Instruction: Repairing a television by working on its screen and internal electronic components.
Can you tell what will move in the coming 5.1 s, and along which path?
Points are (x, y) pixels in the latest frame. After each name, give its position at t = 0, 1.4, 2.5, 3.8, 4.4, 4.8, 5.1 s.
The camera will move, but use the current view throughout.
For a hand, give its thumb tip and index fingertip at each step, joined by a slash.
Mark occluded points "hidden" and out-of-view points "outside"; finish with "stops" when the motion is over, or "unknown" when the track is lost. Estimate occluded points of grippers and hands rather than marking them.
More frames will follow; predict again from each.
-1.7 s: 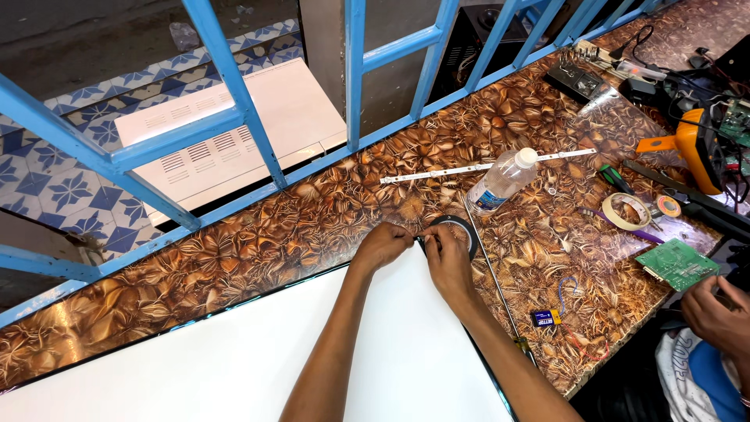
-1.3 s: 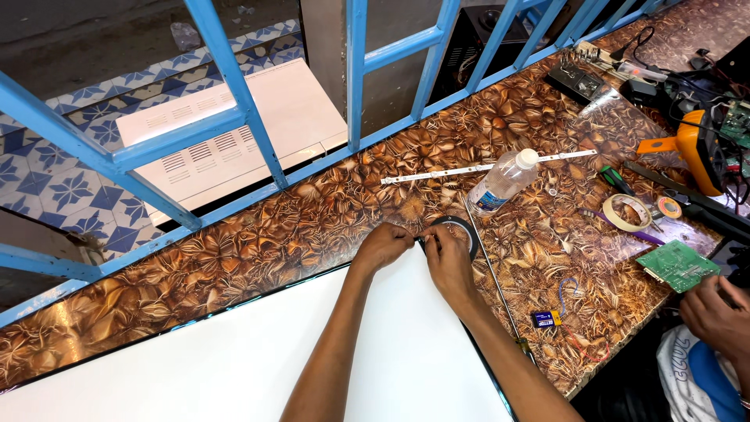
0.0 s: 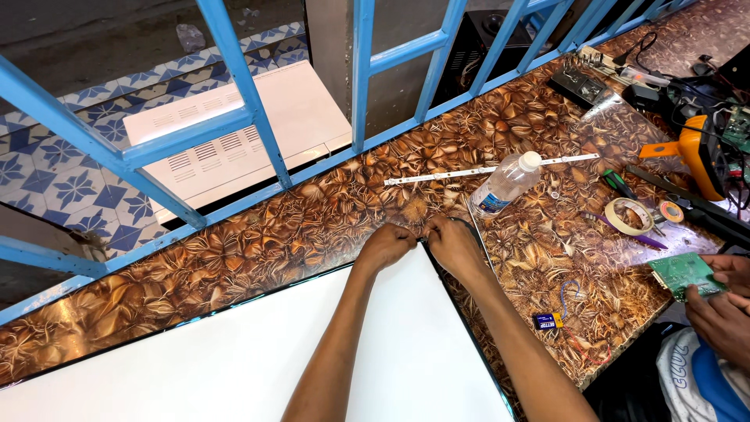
left hand: (415, 244)/(417, 249) (416, 244)/(417, 249) (413, 239)/(421, 233) (418, 237)/(411, 236) (420, 243)/(419, 235) (418, 239)/(423, 233) (414, 238)/(417, 231)

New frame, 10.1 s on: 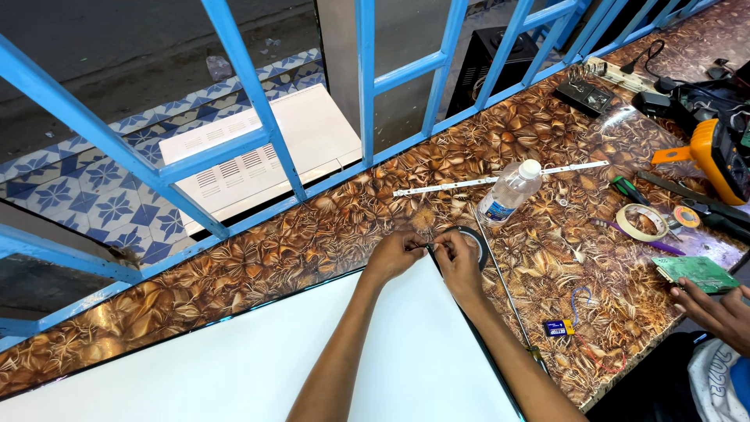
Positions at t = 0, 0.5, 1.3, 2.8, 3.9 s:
left hand: (425, 253)/(426, 247) (424, 251)/(425, 248) (422, 250)/(424, 249) (428, 247)/(423, 258) (419, 248)/(418, 260)

